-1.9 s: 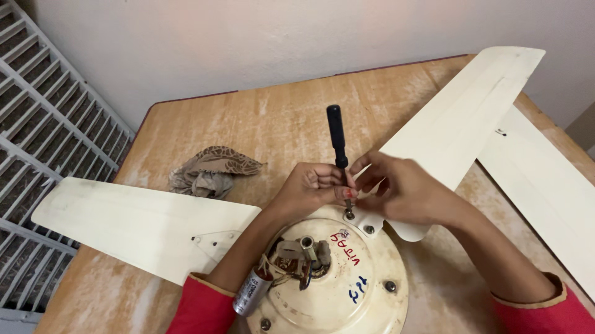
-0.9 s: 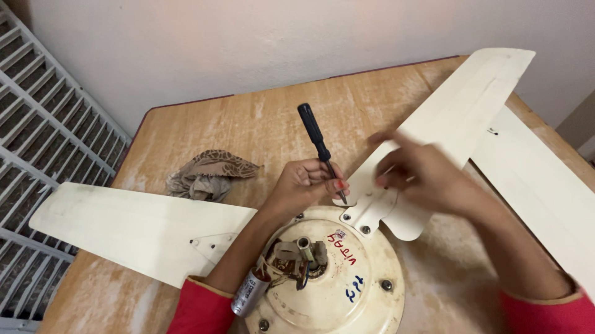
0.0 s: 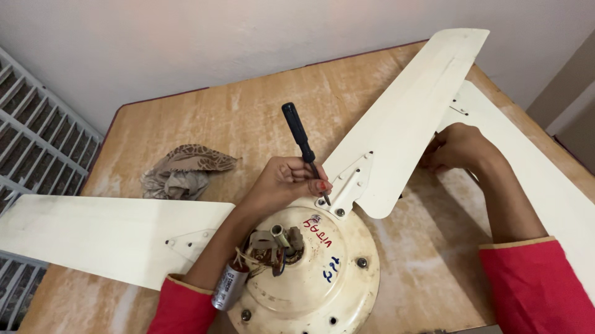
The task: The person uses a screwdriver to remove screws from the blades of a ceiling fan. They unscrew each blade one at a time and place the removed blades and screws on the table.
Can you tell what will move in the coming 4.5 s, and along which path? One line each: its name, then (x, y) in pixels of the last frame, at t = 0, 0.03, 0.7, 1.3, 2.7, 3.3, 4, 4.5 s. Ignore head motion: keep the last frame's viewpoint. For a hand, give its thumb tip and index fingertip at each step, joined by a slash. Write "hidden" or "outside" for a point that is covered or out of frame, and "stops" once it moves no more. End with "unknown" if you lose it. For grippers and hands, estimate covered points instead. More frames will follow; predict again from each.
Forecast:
black-handled screwdriver: (307, 153) (307, 153) (313, 154) (340, 154) (344, 162) (334, 162) (341, 163) (343, 163)
left hand: (324, 184)/(326, 180) (324, 185)/(326, 180) (327, 183)/(332, 180) (336, 188)/(344, 181) (333, 197)/(350, 191) (336, 197)/(346, 195) (342, 195)/(352, 195) (338, 197)/(350, 192)
right hand: (432, 164)/(427, 155) (432, 164)/(428, 155) (427, 91)/(424, 98) (334, 159)/(335, 138) (338, 168)/(342, 165) (337, 171)/(321, 166) (335, 143)/(325, 135) (341, 153)/(334, 145)

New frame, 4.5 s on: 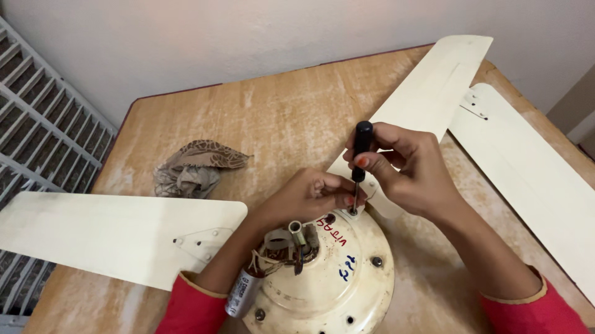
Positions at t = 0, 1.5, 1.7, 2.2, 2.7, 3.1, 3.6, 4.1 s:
left hand: (352, 202)/(364, 197) (351, 204)/(364, 200) (349, 208)/(366, 201) (358, 209)/(369, 202) (351, 208)/(362, 203) (357, 213)/(363, 207) (344, 210)/(360, 206) (356, 206)/(366, 208)
right hand: (359, 158)/(352, 150) (360, 135)/(363, 123) (364, 126)/(363, 129) (371, 114)/(384, 146) (359, 130)/(378, 157) (365, 147)/(387, 164) (369, 123)/(361, 163) (351, 111)/(354, 156)

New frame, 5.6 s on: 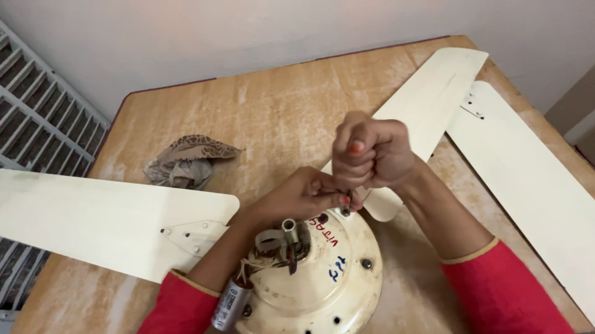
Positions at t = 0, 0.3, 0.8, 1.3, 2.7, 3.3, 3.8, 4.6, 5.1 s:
black-handled screwdriver: (354, 174) (351, 172) (356, 169) (340, 173) (341, 166) (348, 164) (348, 167) (353, 165) (352, 164)
left hand: (350, 204)/(359, 204) (344, 201)/(352, 200) (333, 202)/(349, 194) (344, 202)/(348, 201) (339, 194)/(344, 190) (346, 190)/(353, 187) (345, 194)/(352, 193) (347, 194)/(353, 191) (345, 193)/(357, 186)
right hand: (361, 143)/(382, 149) (340, 149)/(370, 153) (356, 107)/(346, 147) (317, 127)/(341, 143) (314, 109)/(337, 149) (331, 113)/(363, 129) (318, 147)/(350, 141) (359, 159)/(341, 138) (364, 145)/(339, 131)

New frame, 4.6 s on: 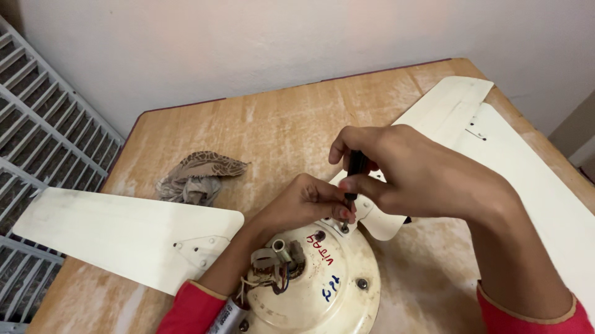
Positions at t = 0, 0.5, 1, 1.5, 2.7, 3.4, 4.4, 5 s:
right hand: (355, 183)/(338, 162) (360, 170)/(336, 156) (336, 164)/(341, 142) (362, 168)/(331, 152) (335, 162)/(347, 151) (327, 155)/(334, 133) (354, 158)/(335, 145) (355, 165)/(332, 153)

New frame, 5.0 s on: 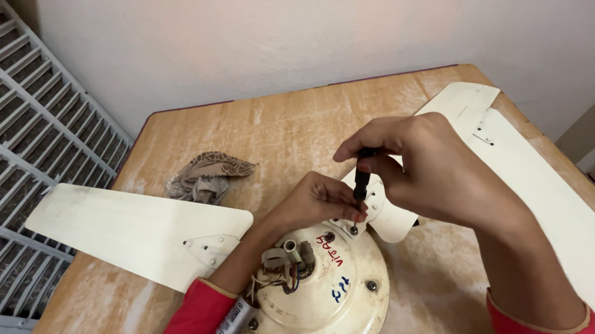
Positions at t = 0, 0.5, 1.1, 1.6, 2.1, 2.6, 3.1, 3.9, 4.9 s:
right hand: (366, 166)/(344, 154) (368, 162)/(353, 145) (370, 166)/(337, 143) (369, 167)/(339, 147) (372, 160)/(340, 147) (361, 165)/(355, 144) (359, 161)/(367, 151) (348, 166)/(347, 139) (385, 209)/(389, 195)

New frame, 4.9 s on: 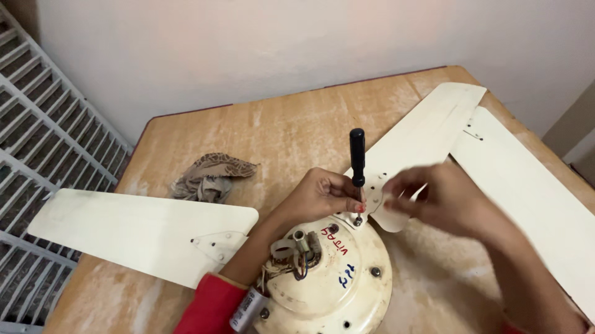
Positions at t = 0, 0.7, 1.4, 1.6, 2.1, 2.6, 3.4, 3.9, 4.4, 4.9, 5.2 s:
black-handled screwdriver: (358, 175) (344, 165) (336, 163) (334, 161) (337, 161) (336, 164) (337, 165) (309, 143) (312, 140) (318, 145) (326, 147)
cream fan blade: (418, 146) (418, 146) (418, 146) (418, 146) (418, 146) (418, 146) (422, 145) (429, 139) outside outside outside
small dark metal screw: (358, 221) (360, 221) (373, 216) (391, 197) hidden hidden hidden hidden hidden hidden hidden
left hand: (359, 208)/(361, 203) (355, 200)/(358, 192) (353, 195)/(355, 189) (352, 192)/(354, 188) (352, 190)/(354, 187) (350, 194)/(353, 190) (352, 195)/(353, 191) (339, 164)/(339, 161) (341, 159)/(341, 154) (347, 165)/(348, 164) (351, 167)/(353, 164)
right hand: (384, 202)/(387, 189) (362, 232)/(356, 220) (376, 216)/(371, 207) (387, 204)/(381, 200) (368, 234)/(357, 220) (456, 176)/(454, 171) (429, 188)/(417, 158) (404, 176)/(382, 156) (478, 156)/(464, 126) (468, 154)/(478, 128) (453, 151)/(474, 133)

